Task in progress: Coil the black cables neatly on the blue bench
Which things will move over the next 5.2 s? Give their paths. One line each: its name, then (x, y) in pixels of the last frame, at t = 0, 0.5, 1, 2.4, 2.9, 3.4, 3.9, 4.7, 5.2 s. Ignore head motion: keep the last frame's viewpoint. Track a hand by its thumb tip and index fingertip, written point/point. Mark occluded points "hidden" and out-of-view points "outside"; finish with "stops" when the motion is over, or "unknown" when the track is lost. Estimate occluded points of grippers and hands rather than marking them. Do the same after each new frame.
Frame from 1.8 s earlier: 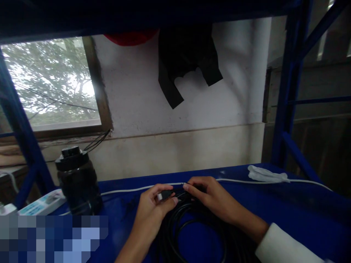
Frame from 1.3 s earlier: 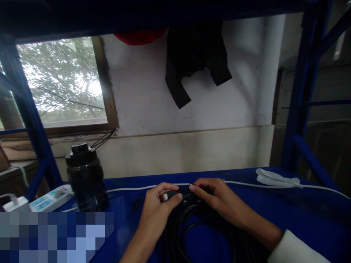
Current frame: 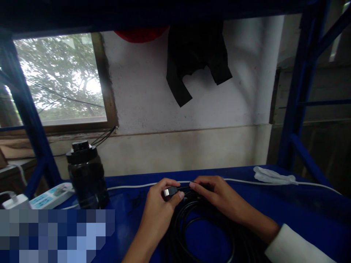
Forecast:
left hand: (184, 192)/(181, 187) (185, 193)/(180, 187) (187, 191)/(181, 184) (161, 176)/(157, 173) (162, 177)/(161, 177) (163, 190)/(164, 183) (162, 195)/(167, 191) (187, 191)/(190, 189) (187, 190)/(187, 208)

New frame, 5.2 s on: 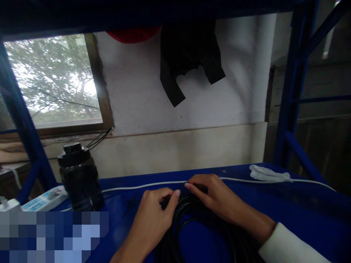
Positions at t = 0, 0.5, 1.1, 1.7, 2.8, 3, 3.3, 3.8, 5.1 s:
left hand: (180, 190)/(180, 209) (184, 193)/(187, 189) (181, 187)/(183, 194) (159, 178)/(159, 191) (152, 195)/(156, 194) (150, 192)/(156, 192) (150, 188)/(156, 187) (152, 185)/(155, 183) (173, 187)/(173, 181)
right hand: (185, 185)/(190, 196) (184, 189)/(186, 197) (184, 198)/(185, 205) (182, 197)/(180, 192) (182, 216)/(180, 200) (182, 217)/(180, 200) (183, 215)/(181, 202) stops

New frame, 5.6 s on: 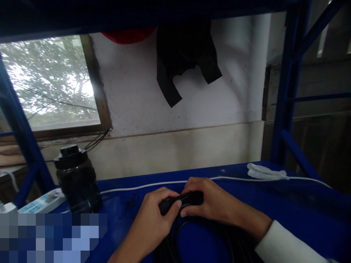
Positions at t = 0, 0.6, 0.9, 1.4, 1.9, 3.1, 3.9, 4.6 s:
left hand: (180, 199)/(186, 200) (175, 190)/(169, 213) (169, 186)/(167, 208) (170, 187)/(161, 210) stops
right hand: (180, 216)/(181, 201) (182, 209)/(186, 199) (192, 170)/(202, 186) (197, 170)/(211, 185) (196, 173)/(211, 187) stops

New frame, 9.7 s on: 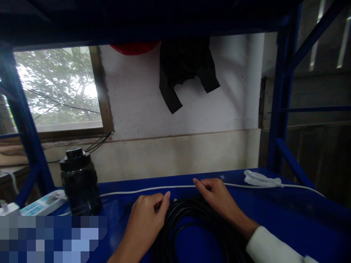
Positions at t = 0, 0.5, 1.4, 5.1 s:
large black cable coil: (197, 232) (197, 232) (186, 214) (258, 202)
left hand: (169, 193)/(158, 215) (169, 193)/(159, 216) (172, 193)/(175, 204) (153, 197)/(158, 201)
right hand: (193, 179)/(208, 194) (194, 178)/(208, 193) (187, 234)/(180, 200) unknown

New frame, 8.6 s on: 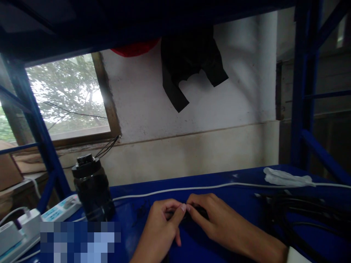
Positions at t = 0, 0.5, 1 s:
left hand: (189, 203)/(191, 216) (159, 196)/(161, 192) (143, 206)/(144, 203)
right hand: (188, 206)/(190, 218) (188, 220)/(193, 214) (189, 219)/(193, 213)

